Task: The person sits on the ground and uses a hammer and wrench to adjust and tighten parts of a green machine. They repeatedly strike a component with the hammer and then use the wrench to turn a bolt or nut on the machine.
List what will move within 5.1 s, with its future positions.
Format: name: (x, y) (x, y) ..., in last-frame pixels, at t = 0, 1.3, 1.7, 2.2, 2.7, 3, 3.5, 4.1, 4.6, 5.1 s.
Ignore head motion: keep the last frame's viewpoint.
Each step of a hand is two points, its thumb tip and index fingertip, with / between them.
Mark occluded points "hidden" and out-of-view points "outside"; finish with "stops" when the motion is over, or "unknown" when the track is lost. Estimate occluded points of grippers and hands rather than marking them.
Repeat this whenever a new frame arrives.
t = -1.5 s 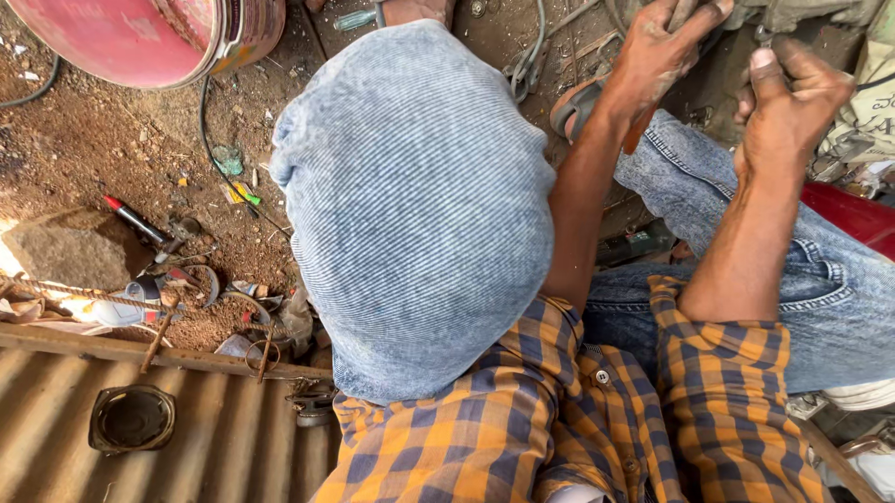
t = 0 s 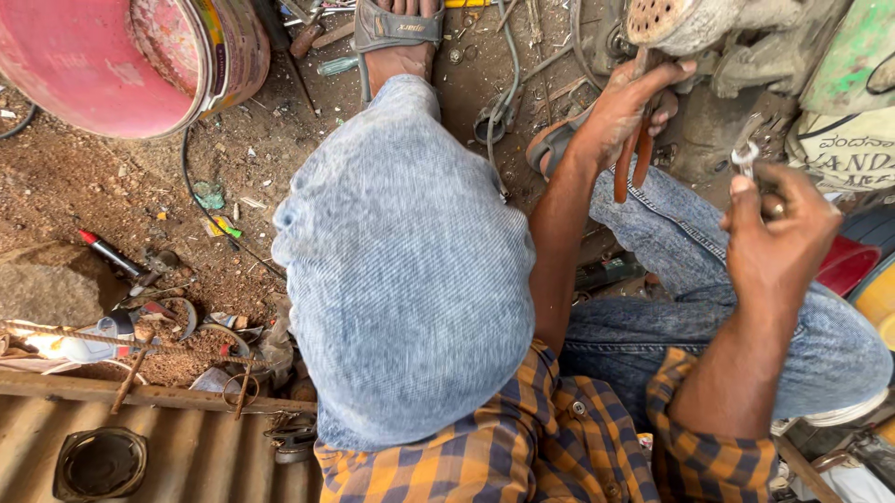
green engine machine: (790, 42) (790, 42) (790, 42) (790, 42) (790, 42) (790, 42) (790, 42) (790, 42) (790, 42) outside
small steel open-end wrench: (745, 162) (806, 115) (819, 94) (791, 91) (823, 114) (811, 112) (814, 96) (842, 179) (852, 250) (801, 225)
red-handled pliers: (633, 140) (532, 76) (527, 66) (533, 74) (530, 73) (526, 76) (513, 79) (499, 82) (485, 85) (485, 85)
left hand: (686, 69)/(681, 77) (544, 102)/(523, 79) (542, 97)/(512, 83) (548, 98)/(517, 84) (545, 95)/(512, 86) (544, 94)/(514, 79) (529, 101)/(503, 81) (540, 19)/(512, 10) outside outside
right hand: (740, 187)/(744, 180) (788, 131)/(791, 127) (805, 113)/(810, 112) (786, 106)/(797, 91) (815, 130)/(804, 130) (807, 125)/(806, 121) (810, 108)/(811, 100) (838, 201)/(827, 190) (846, 273)/(837, 257) (802, 245)/(793, 231)

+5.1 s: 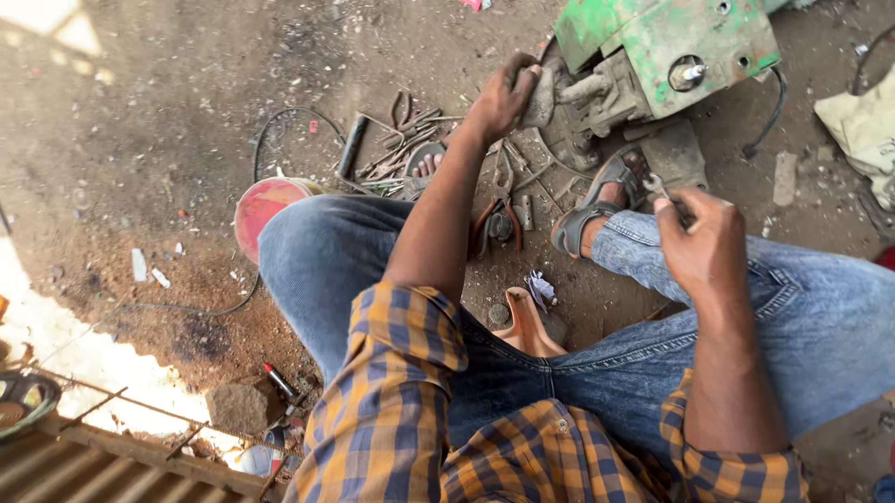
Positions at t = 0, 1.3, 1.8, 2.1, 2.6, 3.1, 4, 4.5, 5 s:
green engine machine: (650, 63) (648, 30) (635, 57) (620, 70) (617, 71) (630, 56) (627, 69) (611, 65) (616, 61)
small steel open-end wrench: (656, 190) (699, 64) (692, 35) (679, 35) (684, 36) hidden hidden hidden hidden
left hand: (539, 69)/(536, 64) (525, 50)/(525, 49) (518, 29)/(515, 31) (511, 13)/(516, 35) (498, 8)/(490, 14) outside/(504, 5) outside outside outside
right hand: (661, 202)/(664, 198) (684, 70)/(699, 47) (691, 42)/(700, 35) (674, 43)/(682, 36) (665, 44)/(681, 23) (746, 80)/(800, 25) unknown

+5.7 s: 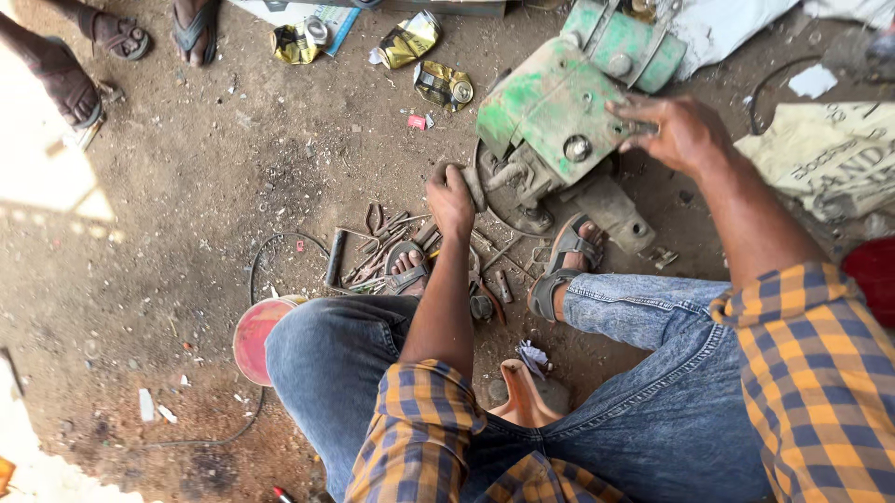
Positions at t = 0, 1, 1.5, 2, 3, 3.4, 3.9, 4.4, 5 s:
green engine machine: (566, 129) (553, 127) (491, 176) (479, 167) (568, 180) stops
small steel open-end wrench: (643, 130) (621, 152) hidden hidden hidden hidden hidden hidden hidden
long steel open-end wrench: hidden hidden hidden hidden hidden hidden hidden (44, 308) (403, 220)
left hand: (448, 167)/(456, 168) (450, 168)/(442, 170) (456, 170)/(453, 169) (440, 159)/(420, 166) (249, 149)/(254, 154) (136, 243)/(148, 223) (127, 313)/(139, 267) (72, 308)/(63, 291) (419, 253)/(425, 226)
right hand: (619, 146)/(607, 112) (605, 171)/(618, 125) unknown

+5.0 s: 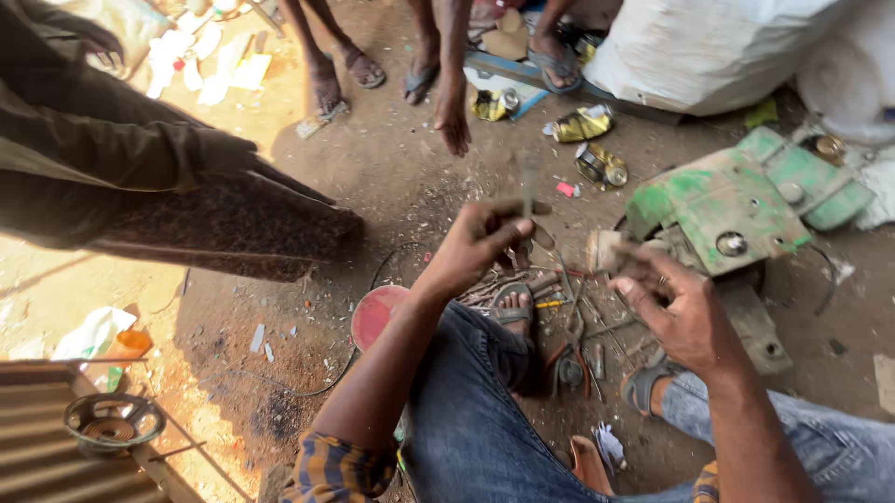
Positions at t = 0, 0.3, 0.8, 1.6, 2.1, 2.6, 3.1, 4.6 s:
long steel open-end wrench: (529, 193) (625, 340) (741, 371) (718, 401) (692, 392) (683, 395) (669, 388) (674, 374)
U-shaped metal handle: (448, 272) (448, 272) (448, 272) (448, 272) (445, 277) (460, 202) stops
left hand: (529, 222)/(541, 207) (598, 345)/(604, 343) (381, 303)/(383, 296) (448, 297)/(444, 279) (476, 260)/(472, 269) (459, 283)/(454, 272) (453, 289)/(457, 286) (485, 223)/(486, 216)
right hand: (624, 282)/(620, 247) (627, 356)/(623, 335) (739, 379)/(739, 385) (697, 388)/(710, 394) (676, 386)/(683, 390) (676, 390)/(682, 394) (662, 388)/(669, 391) (673, 373)/(679, 375)

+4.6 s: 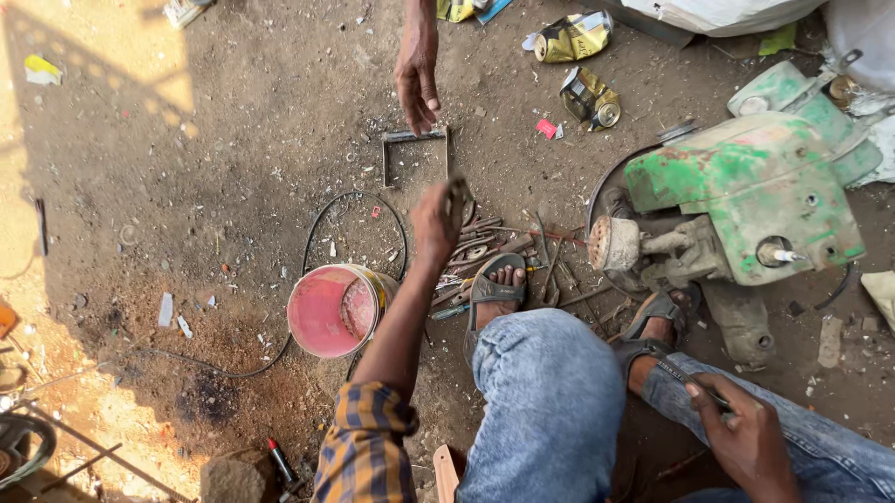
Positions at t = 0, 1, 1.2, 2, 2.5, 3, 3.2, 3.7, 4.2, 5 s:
long steel open-end wrench: (692, 384) (736, 313) (728, 298) (717, 304) (720, 299) (717, 309) (726, 310) (690, 326) (673, 314) (677, 313)
left hand: (458, 193)/(459, 184) (667, 180)/(673, 153) (697, 239)/(673, 224) (684, 257)/(656, 246) (685, 255)/(659, 241) (663, 252)/(642, 248) (670, 248)/(649, 239) (677, 257)/(655, 248) stops
right hand: (694, 387)/(696, 383) (732, 327)/(722, 333) (733, 321)/(731, 317) (721, 325)/(719, 320) (719, 319)/(720, 323) (717, 324)/(719, 330) (733, 324)/(735, 328) (686, 340)/(677, 347) (664, 323)/(653, 330) (674, 319)/(664, 331)

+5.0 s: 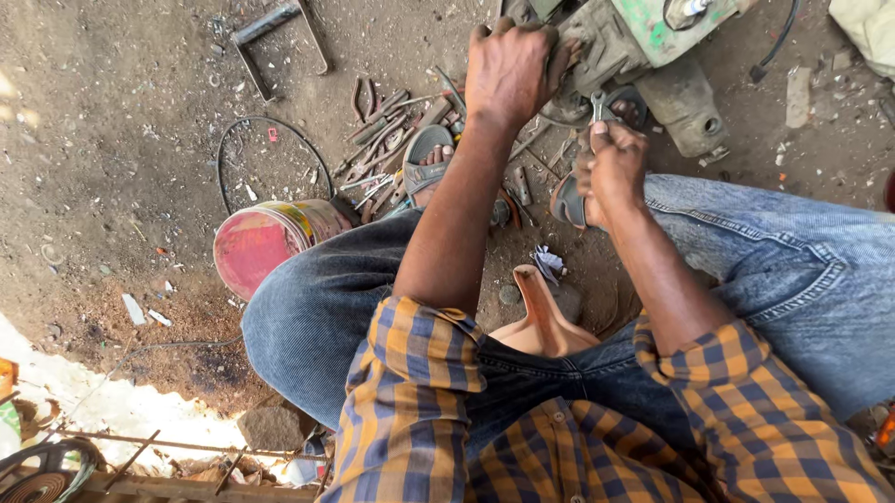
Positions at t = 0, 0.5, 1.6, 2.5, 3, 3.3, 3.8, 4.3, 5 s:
long steel open-end wrench: (597, 112) (620, 101) (592, 123) (615, 116) (596, 119) (577, 125) (619, 103) (629, 120) (592, 131)
left hand: (567, 42)/(543, 50) (551, 32)/(518, 10) (523, 80)/(563, 83) (524, 79)/(575, 73) (533, 79)/(586, 82) (537, 84)/(583, 86) (533, 88)/(584, 78) (533, 95)/(581, 79) (530, 90)/(588, 83)
right hand: (597, 120)/(589, 140) (633, 115)/(627, 115) (595, 115)/(580, 128) (615, 122)/(608, 144) (596, 110)/(579, 121) (593, 104)/(574, 107) (614, 102)/(614, 120) (627, 127)/(622, 150) (594, 121)/(571, 126)

